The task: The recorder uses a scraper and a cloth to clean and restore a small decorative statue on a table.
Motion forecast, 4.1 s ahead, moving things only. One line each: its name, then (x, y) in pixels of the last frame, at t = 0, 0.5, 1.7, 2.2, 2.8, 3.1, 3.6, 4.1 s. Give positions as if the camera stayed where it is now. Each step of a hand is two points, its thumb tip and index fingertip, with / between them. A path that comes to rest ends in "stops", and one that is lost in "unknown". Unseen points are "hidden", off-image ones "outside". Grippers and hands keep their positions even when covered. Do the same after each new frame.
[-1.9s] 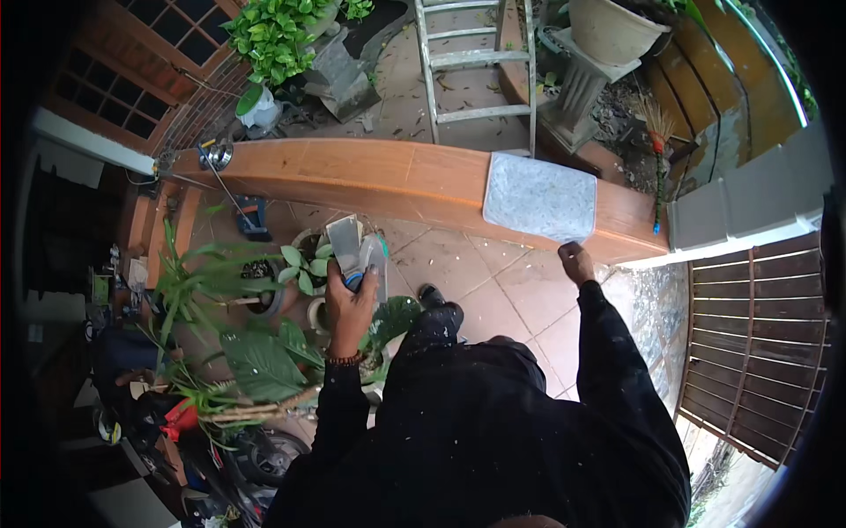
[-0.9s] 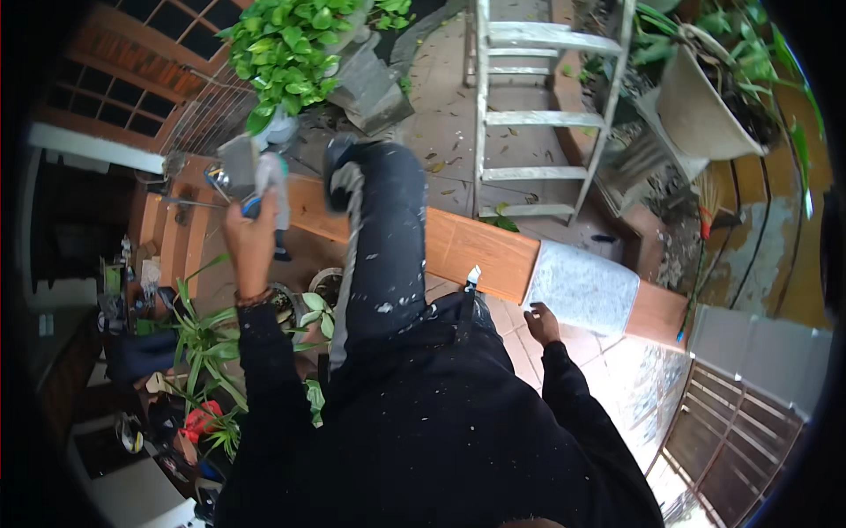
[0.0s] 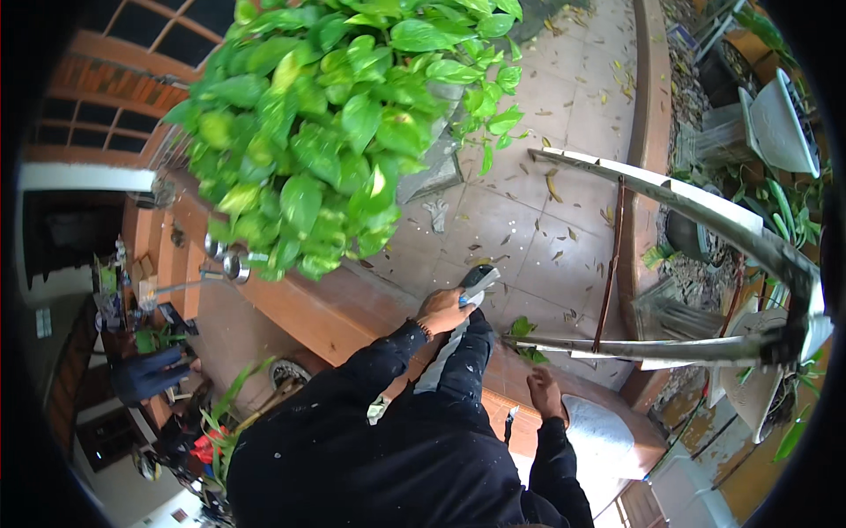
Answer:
blue-handled scraper bunched with a small plastic bag: (476, 284) (440, 265) (416, 243) (417, 226) (415, 223) (434, 224) (462, 238) (525, 110)
white work glove: (436, 214) (436, 214) (436, 214) (436, 214) (432, 216) (449, 224) (484, 237) (548, 121)
left hand: (470, 308)/(462, 299) (433, 283)/(424, 277) (422, 260)/(415, 260) (428, 237)/(415, 235) (428, 230)/(415, 224) (440, 234)/(431, 229) (475, 247)/(470, 248) (541, 128)/(533, 137)
right hand: (531, 378)/(536, 371) (539, 406)/(542, 404) (518, 299)/(520, 295) (460, 340)/(477, 330) (467, 344)/(481, 334) (458, 334)/(473, 332) (452, 334)/(461, 332) (538, 230)/(543, 213)

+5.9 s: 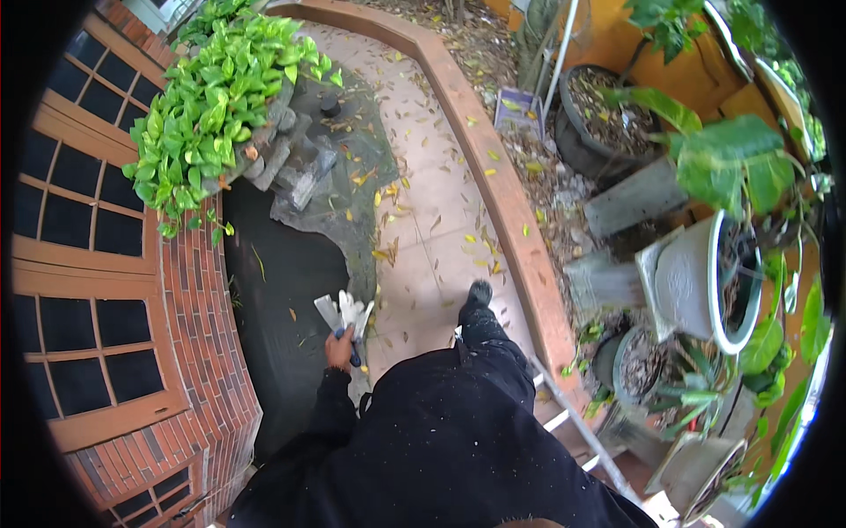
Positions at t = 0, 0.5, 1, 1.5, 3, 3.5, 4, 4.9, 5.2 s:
blue-handled scraper bunched with a small plastic bag: (332, 318) (367, 136) (351, 20) outside outside (234, 12) (219, 11) (194, 23) (206, 9)
white work glove: (353, 314) (395, 125) (373, 12) outside outside (239, 5) (224, 4) (197, 18) (208, 6)
left hand: (354, 327)/(352, 336) (388, 138)/(387, 146) (368, 16)/(368, 21) outside outside (239, 7)/(237, 14) (224, 6)/(222, 13) (197, 19)/(197, 23) (207, 7)/(206, 11)
right hand: (513, 401)/(513, 397) (541, 199)/(543, 194) (413, 117)/(418, 118) (454, 50)/(463, 52) outside outside outside outside outside/(257, 1)

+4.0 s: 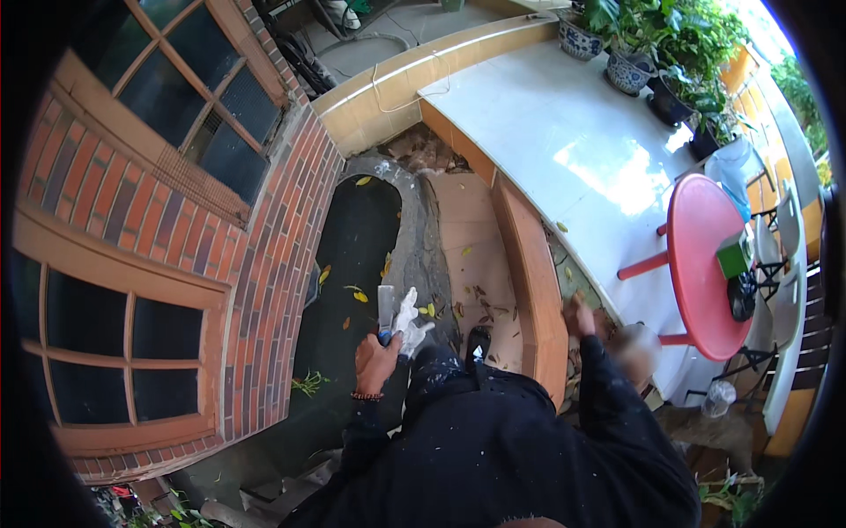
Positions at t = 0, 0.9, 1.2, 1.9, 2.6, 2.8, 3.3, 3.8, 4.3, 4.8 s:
blue-handled scraper bunched with a small plastic bag: (385, 318) (408, 117) (479, 97) (483, 4) outside outside outside outside outside outside
white work glove: (411, 323) (424, 151) (495, 131) (508, 40) (502, 13) (499, 12) outside outside outside (549, 13)
left hand: (399, 335)/(378, 344) (420, 122)/(406, 135) (484, 97)/(476, 101) (495, 2)/(486, 9) outside outside outside outside outside outside
right hand: (564, 306)/(567, 304) (572, 304)/(573, 307) (563, 228)/(561, 234) (559, 50)/(556, 52) outside outside outside outside outside outside

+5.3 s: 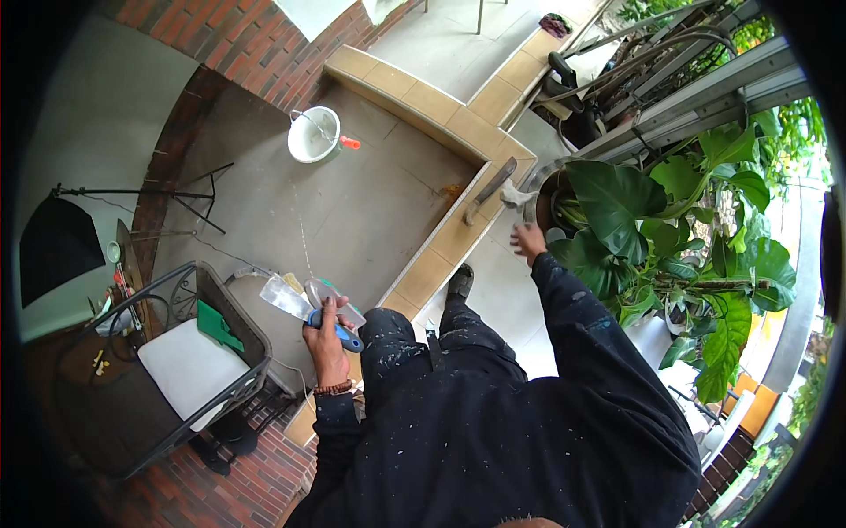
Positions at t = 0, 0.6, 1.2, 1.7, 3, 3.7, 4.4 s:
blue-handled scraper bunched with a small plastic bag: (308, 305) (289, 211) (323, 46) (303, 13) outside (354, 7) outside
white work glove: (516, 195) (500, 183) (500, 183) hidden hidden hidden hidden
crumpled olive-green cloth: (559, 22) (559, 22) (559, 22) (559, 22) outside outside outside
left hand: (327, 298)/(333, 297) (312, 208)/(319, 216) (340, 51)/(338, 56) (316, 17)/(316, 23) outside (368, 6)/(373, 9) outside
right hand: (512, 224)/(516, 224) (514, 315)/(519, 311) (506, 182)/(509, 184) (504, 110)/(505, 116) outside/(579, 4) outside outside

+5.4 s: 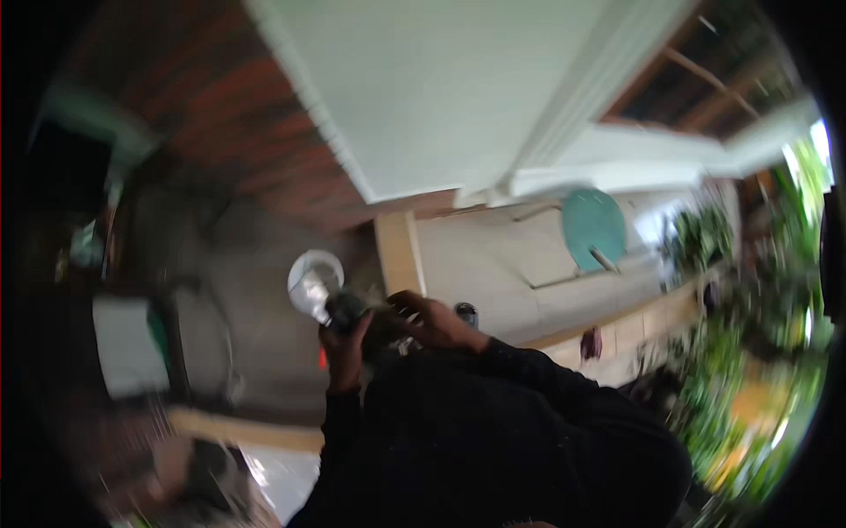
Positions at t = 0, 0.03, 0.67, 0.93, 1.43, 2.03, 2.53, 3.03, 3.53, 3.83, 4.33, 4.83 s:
blue-handled scraper bunched with a small plastic bag: (317, 301) (315, 300) (259, 384) (233, 423) (227, 457) (177, 455) (155, 392) (139, 376) (144, 347) (146, 330) (142, 293) (147, 267)
crumpled olive-green cloth: (357, 317) (358, 316) (308, 376) (284, 412) (267, 433) (210, 436) (195, 388) (176, 351) (180, 342) (188, 329) (190, 269) (166, 100)
left hand: (361, 322)/(345, 308) (364, 321)/(348, 307) (291, 386)/(275, 377) (260, 423)/(250, 415) (240, 447)/(237, 445) (187, 443)/(183, 441) (166, 397)/(164, 390) (142, 373)/(151, 373) (147, 351)/(155, 348) (150, 337)/(159, 335) (147, 300)/(155, 296) (150, 271)/(161, 269)
right hand: (390, 325)/(386, 307) (393, 327)/(388, 310) (311, 394)/(309, 380) (283, 425)/(277, 413) (260, 449)/(255, 438) (196, 443)/(199, 435) (175, 400)/(173, 388) (151, 367)/(156, 363) (153, 358)/(161, 354) (160, 340)/(168, 333) (161, 273)/(168, 264) (124, 147)/(126, 123)

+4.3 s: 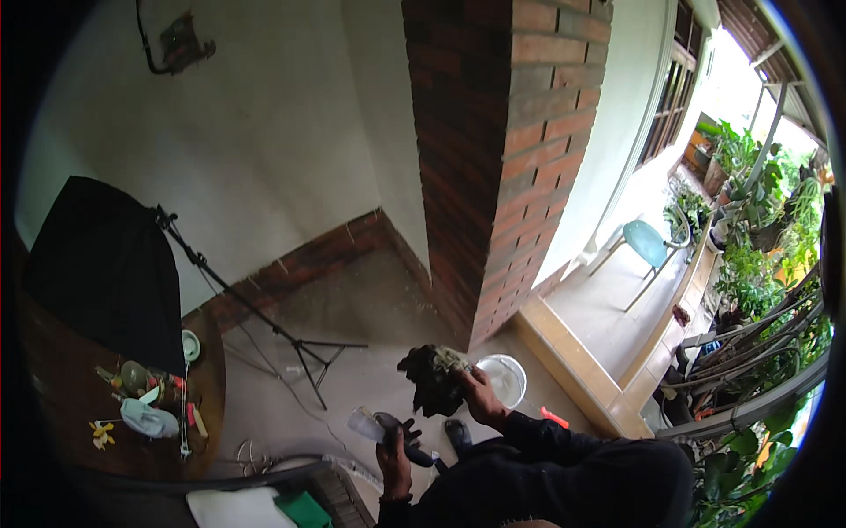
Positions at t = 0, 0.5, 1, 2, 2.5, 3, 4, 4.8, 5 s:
blue-handled scraper bunched with a small plastic bag: (377, 428) (375, 392) (360, 394) (357, 353) (342, 283) (326, 290) (319, 273) (353, 202) (342, 204)
crumpled olive-green cloth: (435, 378) (555, 149) (556, 129) (499, 114) (452, 132) (503, 227) (466, 359) hidden hidden
left hand: (400, 430)/(404, 424) (393, 392)/(398, 388) (378, 394)/(382, 392) (374, 352)/(383, 352) (352, 285)/(360, 287) (339, 293)/(346, 296) (331, 270)/(337, 279) (354, 209)/(353, 217) (346, 207)/(341, 212)
right hand: (456, 369)/(444, 363) (543, 173)/(557, 151) (545, 143)/(566, 133) (487, 117)/(492, 91) (446, 132)/(437, 116) (491, 240)/(482, 220) (469, 358)/(477, 361) (467, 341)/(474, 343) (439, 296)/(442, 298)

